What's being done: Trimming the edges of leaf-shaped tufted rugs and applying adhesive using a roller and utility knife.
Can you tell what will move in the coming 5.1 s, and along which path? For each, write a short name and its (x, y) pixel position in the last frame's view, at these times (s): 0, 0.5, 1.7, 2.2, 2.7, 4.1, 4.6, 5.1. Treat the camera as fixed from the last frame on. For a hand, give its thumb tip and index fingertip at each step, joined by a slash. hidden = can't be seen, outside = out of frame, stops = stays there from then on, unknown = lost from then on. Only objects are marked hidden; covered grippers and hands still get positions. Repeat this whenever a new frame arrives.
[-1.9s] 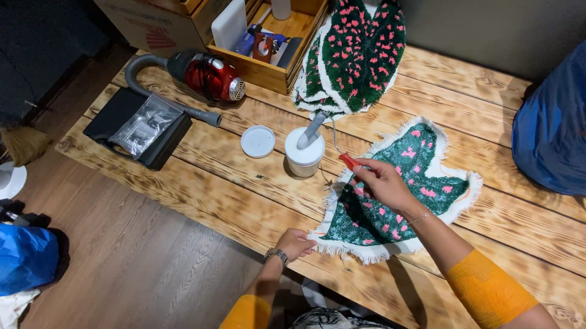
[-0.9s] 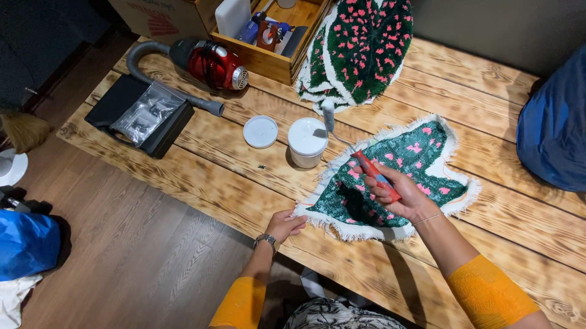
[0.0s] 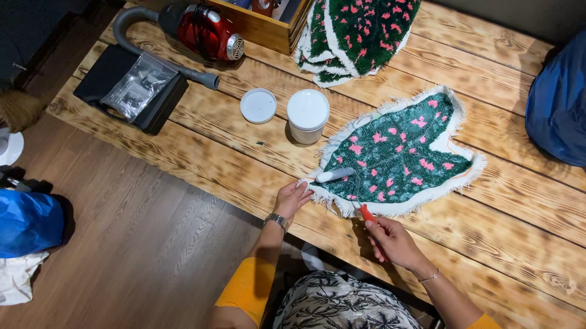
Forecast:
small paint roller with red handle: (363, 207) (362, 210) (361, 212) (365, 212) (366, 212) (367, 196) (365, 202) (376, 211)
left hand: (305, 184)/(309, 182) (307, 184)/(312, 183) (307, 185)/(312, 184) (306, 185)/(312, 184) (305, 185)/(310, 186) (303, 184)/(308, 183) (302, 183)/(307, 183) (315, 194)/(317, 202)
right hand: (369, 224)/(366, 236) (368, 227)/(365, 236) (365, 229)/(360, 236) (368, 228)/(365, 237) (370, 227)/(368, 239) (367, 211)/(362, 218) (368, 216)/(364, 220) (380, 227)/(379, 232)

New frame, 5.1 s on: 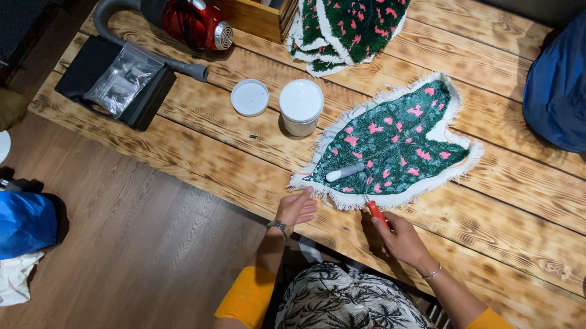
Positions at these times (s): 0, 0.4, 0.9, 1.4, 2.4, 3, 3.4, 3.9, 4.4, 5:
small paint roller with red handle: (371, 204) (376, 200) (372, 196) (372, 202) (384, 207) (381, 208) (387, 214) (380, 197) (385, 193) (382, 186)
left hand: (309, 188)/(311, 196) (336, 197)/(332, 201) stops
right hand: (375, 221)/(374, 225) (380, 216)/(378, 217) (376, 212)/(375, 214) (376, 219)/(376, 218) (390, 223)/(393, 222) (385, 224)/(388, 222) (393, 230)/(398, 228) (385, 214)/(390, 214) (389, 208)/(395, 214) (385, 197)/(387, 202)

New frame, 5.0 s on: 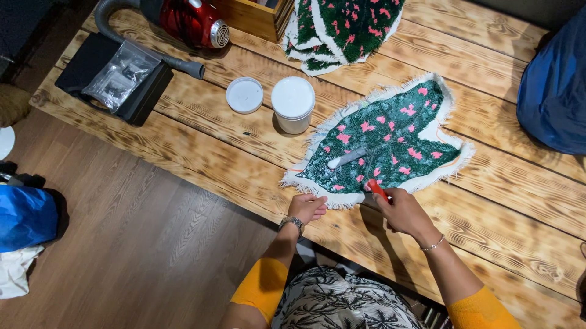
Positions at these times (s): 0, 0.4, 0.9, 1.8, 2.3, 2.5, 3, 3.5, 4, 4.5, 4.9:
small paint roller with red handle: (371, 183) (367, 170) (377, 172) (389, 195) (387, 197) (394, 198) (388, 189) (396, 182) (385, 161) (370, 151) (366, 155)
right hand: (373, 194)/(376, 200) (369, 182)/(373, 190) (382, 184)/(386, 198) (398, 208)/(401, 213) (396, 211)/(402, 213) (405, 212)/(408, 211) (395, 201)/(398, 206) (400, 194)/(403, 204) (388, 170)/(395, 186) (373, 160)/(375, 173) (368, 165)/(367, 178)

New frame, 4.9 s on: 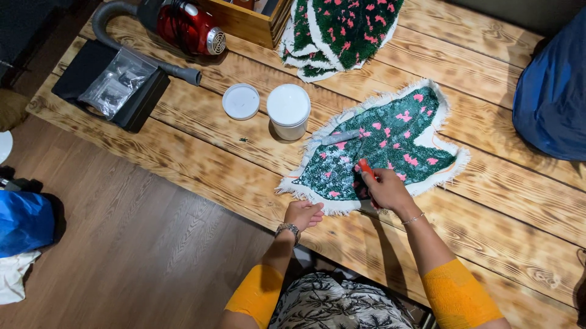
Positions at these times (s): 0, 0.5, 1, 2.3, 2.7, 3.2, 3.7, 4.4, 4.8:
small paint roller with red handle: (362, 163) (360, 170) (392, 177) (393, 194) (402, 205) (377, 173) (372, 170) (393, 165) (407, 176)
left hand: (322, 204)/(320, 209) (322, 204)/(319, 209) (321, 204)/(319, 209) (321, 205)/(318, 210) (322, 205)/(319, 210) (324, 205)/(321, 211) (325, 205)/(322, 210) (327, 207)/(324, 210) (338, 210)/(332, 210)
right hand: (364, 173)/(363, 185) (362, 182)/(365, 193) (393, 190)/(395, 202) (399, 210)/(403, 199) (411, 222)/(414, 208) (392, 176)/(396, 180) (385, 173)/(391, 176) (409, 167)/(412, 165) (425, 182)/(425, 179)

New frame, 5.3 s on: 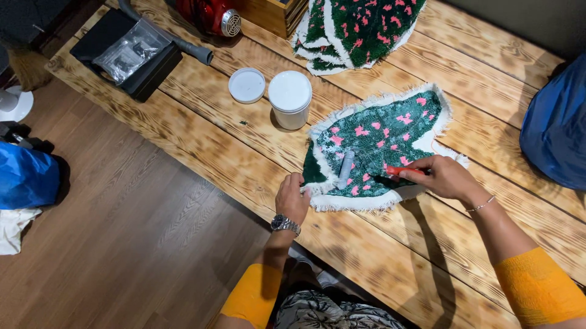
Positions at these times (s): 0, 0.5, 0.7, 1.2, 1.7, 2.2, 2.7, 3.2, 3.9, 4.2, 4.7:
small paint roller with red handle: (387, 170) (397, 168) (387, 169) (390, 170) (377, 181) (331, 172) (317, 172) (318, 176) (317, 179) (320, 179) (317, 172)
green and pink leaf-shaped rug with white fringe: (383, 151) (383, 149) (383, 149) (383, 147) (381, 149) (377, 148) (372, 146) stops
left hand: (309, 190)/(302, 179) (289, 185)/(289, 184) (291, 189)/(291, 187) (314, 188)/(309, 173) (272, 173)/(267, 171) (273, 176)/(271, 170) (271, 169)/(273, 168) stops
right hand: (402, 175)/(403, 176) (410, 177)/(413, 176) (403, 178)/(406, 177) (404, 181)/(405, 178) (395, 193)/(392, 180) (345, 183)/(343, 172) (327, 185)/(330, 175) (328, 190)/(330, 178) (324, 192)/(327, 180) (328, 192)/(331, 180) (326, 188)/(330, 177)

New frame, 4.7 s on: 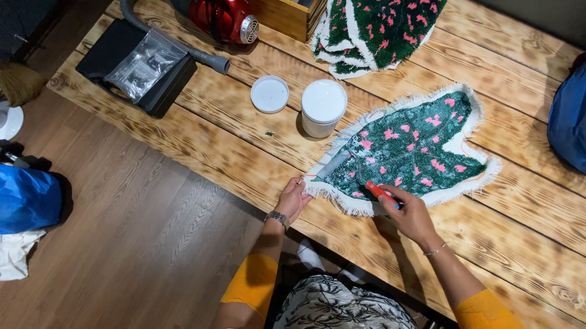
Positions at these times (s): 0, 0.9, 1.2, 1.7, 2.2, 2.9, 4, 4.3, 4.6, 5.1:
small paint roller with red handle: (369, 185) (377, 186) (372, 184) (371, 184) (417, 200) (382, 190) (458, 221) (416, 211) (390, 216) (383, 214)
green and pink leaf-shaped rug with white fringe: (411, 151) (413, 151) (414, 151) (414, 152) (412, 158) (407, 158) (443, 149) (438, 151) stops
left hand: (304, 183)/(305, 181) (304, 181)/(304, 182) (304, 181)/(305, 181) (304, 180)/(305, 179) (312, 203)/(313, 202) (310, 208)/(309, 208) (358, 211)/(355, 210) (368, 178)/(361, 178) (360, 172)/(355, 174) (359, 172)/(357, 175)
right hand: (382, 201)/(382, 189) (392, 199)/(392, 187) (391, 200)/(389, 186) (388, 199)/(387, 186) (436, 219)/(429, 206) (397, 207)/(398, 194) (472, 241)/(475, 232) (420, 230)/(412, 231) (386, 231)/(377, 235) (373, 224)/(361, 235)

